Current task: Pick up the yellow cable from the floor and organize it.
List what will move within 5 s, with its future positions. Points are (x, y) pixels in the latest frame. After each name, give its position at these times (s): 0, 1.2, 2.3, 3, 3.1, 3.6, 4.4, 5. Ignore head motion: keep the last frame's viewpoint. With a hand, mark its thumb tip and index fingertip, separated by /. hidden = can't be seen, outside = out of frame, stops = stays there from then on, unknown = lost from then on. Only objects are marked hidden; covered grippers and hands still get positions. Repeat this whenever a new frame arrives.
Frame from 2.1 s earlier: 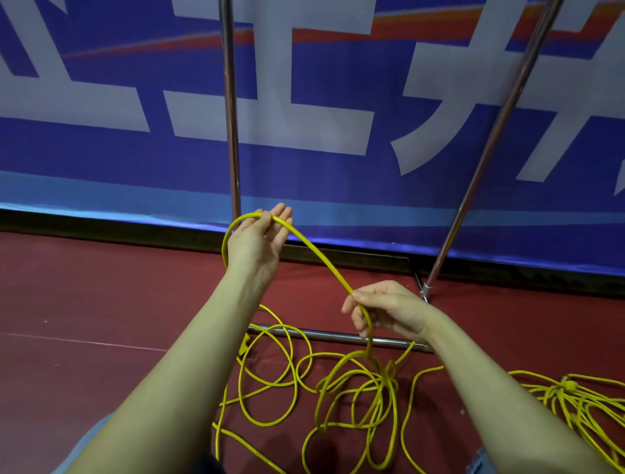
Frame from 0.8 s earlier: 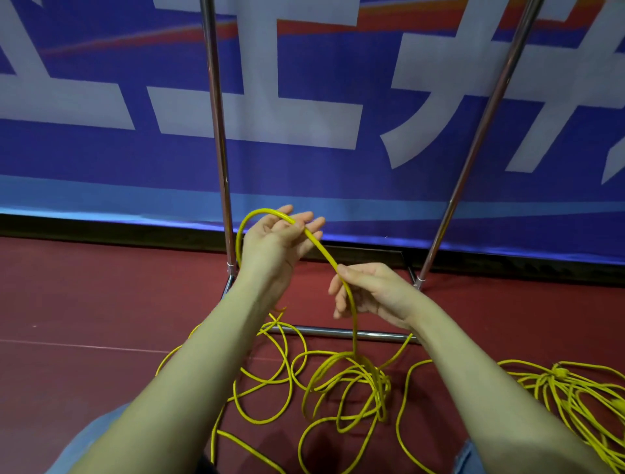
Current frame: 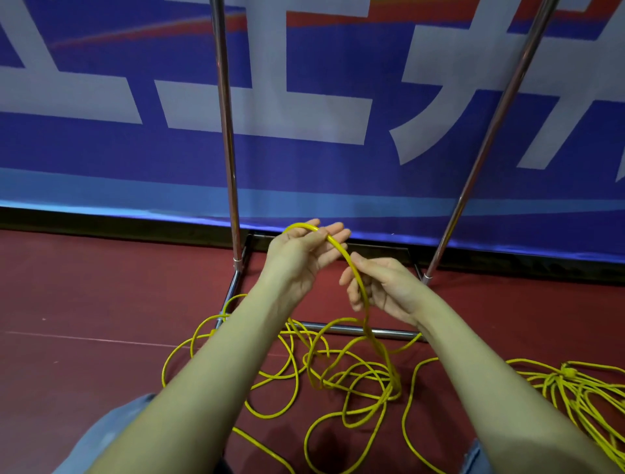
long yellow cable: (314, 357) (317, 351) (310, 344) (305, 345) (311, 351) (301, 351) (307, 353) (301, 350)
left hand: (326, 231)/(323, 220) (279, 197)/(273, 185) (267, 191)/(277, 186) (274, 197)/(279, 193) (249, 187)/(256, 181) (308, 225)/(309, 216) (320, 228)/(316, 224) (279, 199)/(275, 195)
right hand: (350, 257)/(343, 286) (352, 281)/(345, 289) (348, 282)/(347, 300) (352, 261)/(345, 301) (354, 273)/(353, 311) (348, 246)/(339, 279) (347, 262)/(339, 279) (344, 284)/(341, 302)

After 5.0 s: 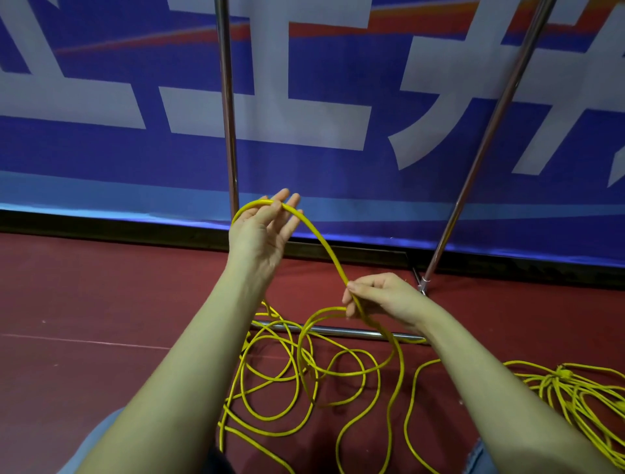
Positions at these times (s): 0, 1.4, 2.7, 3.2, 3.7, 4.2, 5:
long yellow cable: (305, 350) (307, 348) (296, 352) (308, 354) (309, 353) (321, 349) (314, 350)
left hand: (283, 204)/(279, 200) (297, 197)/(286, 185) (268, 199)/(270, 192) (307, 219)/(295, 201) (330, 235)/(322, 225) (304, 208)/(296, 196) (309, 209)/(303, 199)
right hand: (345, 286)/(343, 303) (349, 267)/(337, 294) (352, 288)/(348, 299) (344, 289)/(346, 318) (361, 263)/(363, 287) (351, 293)/(351, 307) (343, 269)/(333, 285)

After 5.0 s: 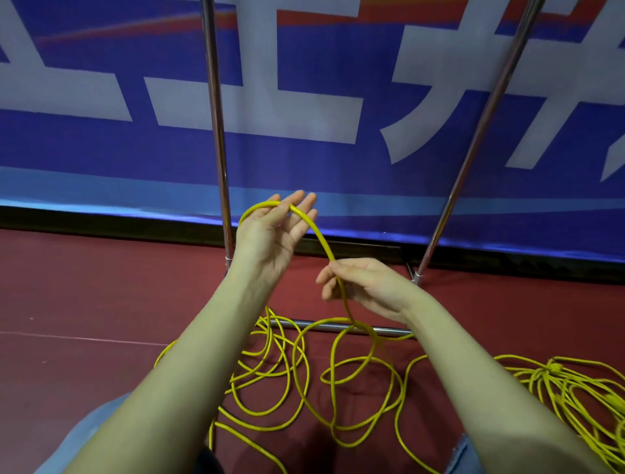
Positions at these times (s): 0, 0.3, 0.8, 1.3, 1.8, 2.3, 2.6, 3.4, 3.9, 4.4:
left hand: (293, 203)/(287, 192) (254, 198)/(254, 188) (299, 227)/(301, 218) (258, 199)/(261, 193) (309, 215)/(316, 208) (262, 205)/(275, 198) (313, 233)/(312, 223) (312, 220)/(316, 213) (280, 213)/(283, 210) (286, 204)/(290, 198)
right hand: (328, 265)/(318, 281) (332, 288)/(335, 308) (332, 261)/(331, 283) (337, 280)/(334, 293) (339, 240)/(334, 261) (334, 288)/(336, 309) (328, 267)/(326, 293) (335, 246)/(332, 281) (341, 269)/(335, 287) (341, 275)/(332, 295)

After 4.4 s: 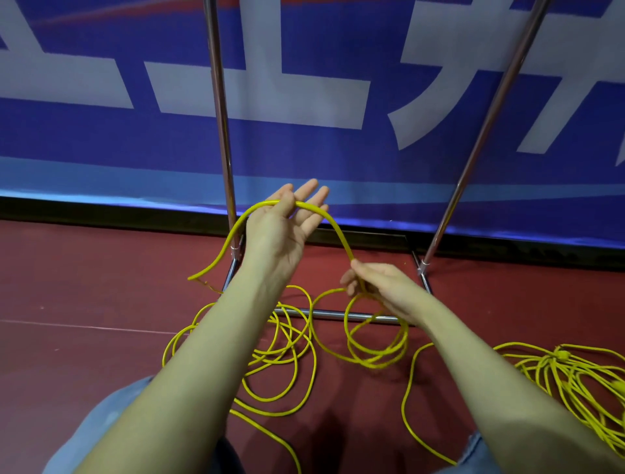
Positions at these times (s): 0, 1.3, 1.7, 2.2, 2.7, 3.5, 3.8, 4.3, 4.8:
long yellow cable: (311, 330) (308, 326) (309, 324) (315, 328) (312, 321) (322, 313) (313, 317) (316, 309) (340, 311)
left hand: (294, 190)/(298, 184) (323, 216)/(322, 211) (306, 206)/(309, 199) (332, 221)/(332, 213) (307, 198)/(304, 192) (295, 204)/(294, 196) (295, 209)/(296, 199) (287, 213)/(289, 204) (305, 222)/(311, 221)
right hand: (350, 262)/(340, 282) (354, 244)/(351, 265) (352, 258)/(343, 274) (353, 247)/(348, 266) (343, 259)/(336, 260) (376, 268)/(363, 279) (374, 288)/(360, 282) (379, 289)/(375, 291) (398, 286)/(394, 296)

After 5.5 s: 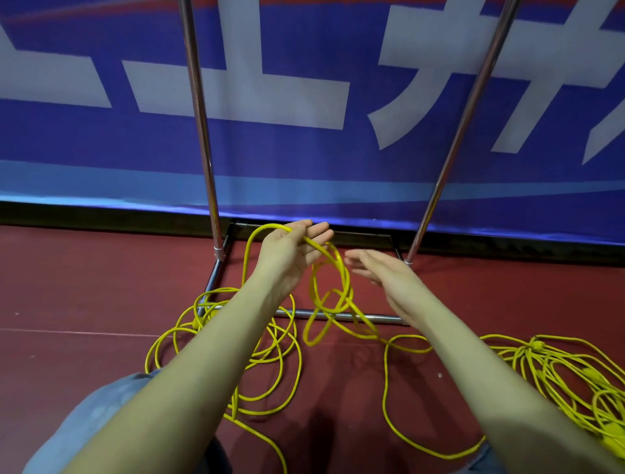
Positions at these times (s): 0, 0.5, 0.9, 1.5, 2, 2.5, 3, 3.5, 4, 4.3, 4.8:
long yellow cable: (314, 315) (312, 310) (306, 311) (313, 311) (296, 306) (299, 300) (303, 303) (299, 300) (302, 309) (298, 311) (305, 313)
left hand: (303, 222)/(314, 222) (292, 196)/(302, 198) (299, 196)/(307, 197) (297, 191)/(306, 192) (303, 205)/(303, 197) (303, 213)/(287, 207) (300, 221)/(278, 211) (297, 230)/(278, 220) (326, 260)/(302, 227) (328, 269)/(312, 234) (320, 256)/(305, 237)
right hand: (358, 255)/(343, 254) (332, 254)/(332, 250) (354, 252)/(346, 254) (321, 258)/(315, 260) (330, 253)/(323, 255) (357, 229)/(349, 239) (373, 231)/(368, 228) (386, 209)/(381, 217) (395, 221)/(388, 221) (341, 238)/(340, 234) (414, 202)/(408, 216)

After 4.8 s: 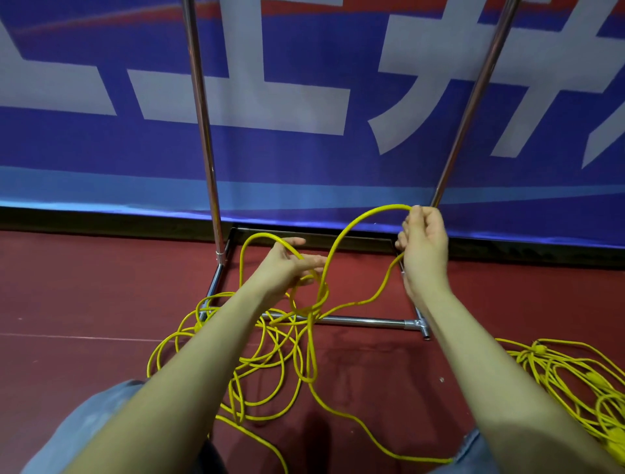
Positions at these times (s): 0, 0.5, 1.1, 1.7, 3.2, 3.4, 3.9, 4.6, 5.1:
long yellow cable: (308, 318) (305, 319) (306, 317) (306, 322) (304, 306) (297, 306) (295, 312) (296, 317) (294, 313)
left hand: (322, 261)/(307, 242) (327, 276)/(312, 241) (311, 266)/(307, 255) (332, 283)/(335, 276) (267, 203)/(283, 208) (258, 204)/(274, 210) (280, 205)/(297, 217) (305, 228)/(308, 230) (305, 223)/(309, 231)
right hand: (415, 207)/(409, 221) (373, 234)/(371, 204) (403, 205)/(393, 219) (410, 213)/(395, 222) (336, 250)/(336, 260) (382, 216)/(383, 235) (324, 244)/(327, 247) (331, 263)/(334, 258) (340, 242)/(342, 245)

